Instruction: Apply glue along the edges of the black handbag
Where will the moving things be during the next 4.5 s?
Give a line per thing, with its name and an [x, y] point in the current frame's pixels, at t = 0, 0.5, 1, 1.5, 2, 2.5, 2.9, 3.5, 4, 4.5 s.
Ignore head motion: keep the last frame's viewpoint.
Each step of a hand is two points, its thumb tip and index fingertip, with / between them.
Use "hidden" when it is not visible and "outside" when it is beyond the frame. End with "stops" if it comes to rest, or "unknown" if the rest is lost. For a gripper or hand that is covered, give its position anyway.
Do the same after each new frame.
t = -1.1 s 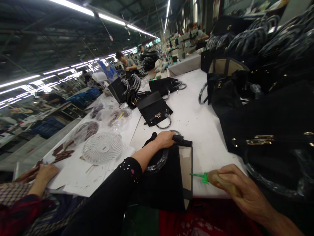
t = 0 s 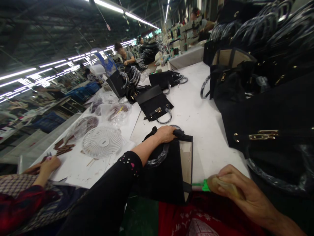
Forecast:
black handbag with plastic-wrapped handles: [166, 167] [166, 167] [166, 166] [163, 165] [166, 149] [166, 153] [164, 154] stops
glue bottle with green nozzle: [222, 187] [222, 190] [222, 193] [219, 181] [216, 161] [218, 161] [219, 161] [220, 164] [220, 173] [221, 169]
left hand: [177, 136]/[176, 135] [177, 136]/[175, 135] [177, 136]/[176, 135] [172, 132]/[173, 132] [170, 129]/[174, 129] [167, 143]/[176, 137] [164, 145]/[175, 140] [163, 147]/[175, 141] stops
right hand: [220, 184]/[217, 182] [221, 189]/[217, 187] [220, 191]/[216, 189] [218, 183]/[214, 181] [220, 162]/[214, 158] [216, 159]/[217, 162] [216, 161]/[217, 163] [219, 165]/[216, 163] [219, 169]/[216, 171] [221, 169]/[218, 169]

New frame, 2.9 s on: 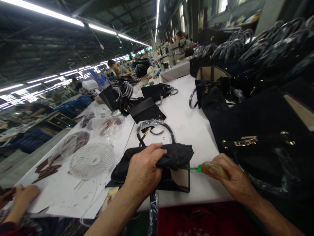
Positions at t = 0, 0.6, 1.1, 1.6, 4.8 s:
black handbag with plastic-wrapped handles: [158, 169] [157, 170] [158, 172] [158, 171] [162, 191]
glue bottle with green nozzle: [212, 170] [213, 174] [214, 183] [215, 179] [222, 202]
left hand: [157, 160]/[168, 153] [157, 162]/[168, 154] [156, 164]/[168, 157] [157, 163]/[167, 156] [147, 203]/[157, 191]
right hand: [209, 171]/[210, 173] [213, 174]/[209, 173] [213, 179]/[210, 181] [215, 179]/[212, 179] [218, 191]/[220, 200]

